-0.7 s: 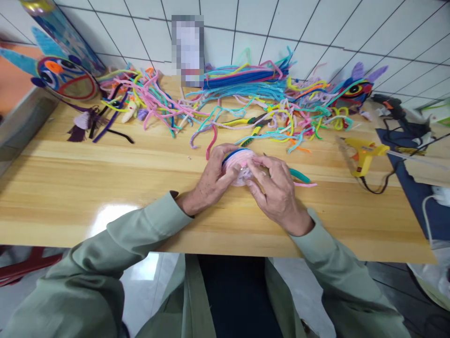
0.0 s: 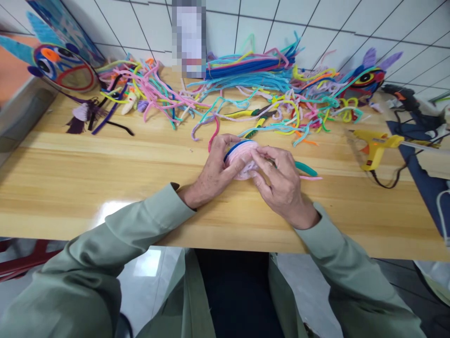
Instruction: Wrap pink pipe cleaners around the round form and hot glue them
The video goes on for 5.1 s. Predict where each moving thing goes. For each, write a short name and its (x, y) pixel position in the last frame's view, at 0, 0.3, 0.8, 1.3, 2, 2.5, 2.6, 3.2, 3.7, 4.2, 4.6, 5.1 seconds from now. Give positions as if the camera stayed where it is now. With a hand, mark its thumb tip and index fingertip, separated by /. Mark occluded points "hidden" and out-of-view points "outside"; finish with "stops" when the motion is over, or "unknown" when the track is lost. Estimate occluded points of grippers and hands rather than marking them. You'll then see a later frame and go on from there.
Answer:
right hand: (252, 170)/(246, 150) (248, 172)/(247, 146) (244, 172)/(246, 144) (240, 184)/(244, 149) (248, 179)/(250, 149) (249, 178)/(251, 150) (249, 177)/(250, 149) (248, 174)/(250, 147) (248, 176)/(251, 147) (251, 178)/(251, 154) stops

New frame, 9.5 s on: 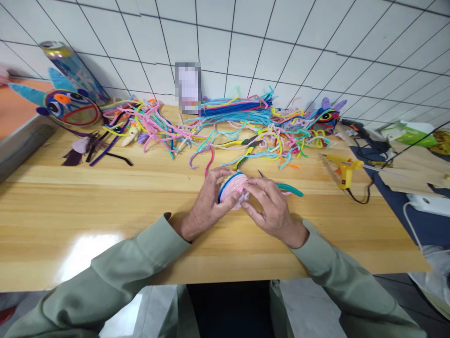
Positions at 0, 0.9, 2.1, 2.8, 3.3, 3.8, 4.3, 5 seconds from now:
round form wrapped in pink pipe cleaners: (234, 190) (234, 189) (229, 182) (229, 180) (231, 184) stops
yellow hot glue gun: (346, 167) (346, 167) (345, 162) (281, 190) (270, 198) (267, 202) (267, 203) (270, 201)
left hand: (237, 193)/(232, 175) (238, 191)/(231, 169) (221, 166)/(232, 166) (222, 170)/(223, 163) (231, 178)/(227, 166) stops
right hand: (245, 201)/(241, 185) (256, 181)/(250, 175) (337, 165)/(337, 169) (265, 197)/(264, 195) (271, 200)/(258, 192) (269, 202)/(260, 192) (269, 201)/(259, 193) (272, 199)/(264, 197)

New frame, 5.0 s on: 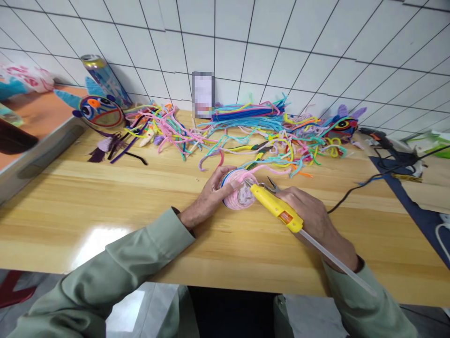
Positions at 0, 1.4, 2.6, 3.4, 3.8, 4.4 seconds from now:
yellow hot glue gun: (278, 208) (280, 207) (280, 207) (292, 202) (293, 200) (295, 199)
left hand: (239, 182)/(237, 171) (241, 183)/(239, 172) (240, 182)/(238, 172) (241, 182)/(245, 174) stops
right hand: (280, 207)/(272, 204) (279, 206)/(272, 204) (280, 205)/(275, 208) (277, 207)/(283, 211) (279, 205)/(288, 213) (279, 207)/(284, 210)

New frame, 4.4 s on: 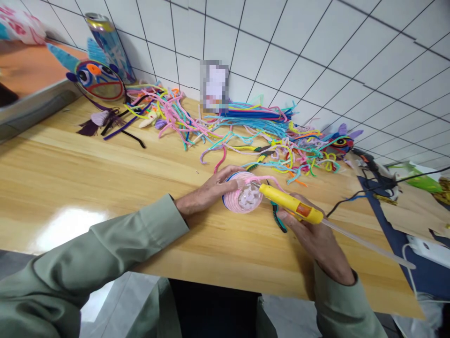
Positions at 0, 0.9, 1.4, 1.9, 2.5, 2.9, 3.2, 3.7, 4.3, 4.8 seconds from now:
right hand: (277, 210)/(280, 213) (279, 211)/(281, 209) (278, 212)/(278, 207) (277, 212)/(278, 207) (279, 211)/(279, 202) (280, 212)/(278, 202) (278, 213)/(277, 203) (278, 212)/(277, 209) (278, 212)/(276, 204) (275, 211)/(275, 209)

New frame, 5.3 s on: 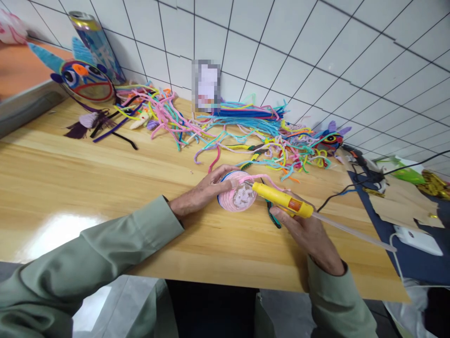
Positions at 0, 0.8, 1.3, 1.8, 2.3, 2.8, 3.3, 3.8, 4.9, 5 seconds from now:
round form wrapped in pink pipe cleaners: (236, 191) (236, 193) (235, 194) (236, 196) (240, 198) (239, 198) (239, 198) (239, 197) (241, 200) (241, 201)
yellow hot glue gun: (285, 200) (325, 189) (337, 185) (338, 187) (342, 189) stops
left hand: (240, 183)/(242, 173) (240, 186)/(238, 173) (238, 187)/(237, 174) (240, 191)/(239, 175) (243, 199)/(242, 178) (245, 201)/(243, 179) (246, 199)/(243, 179) (244, 198)/(243, 178) (245, 207)/(244, 183) (245, 207)/(245, 183)

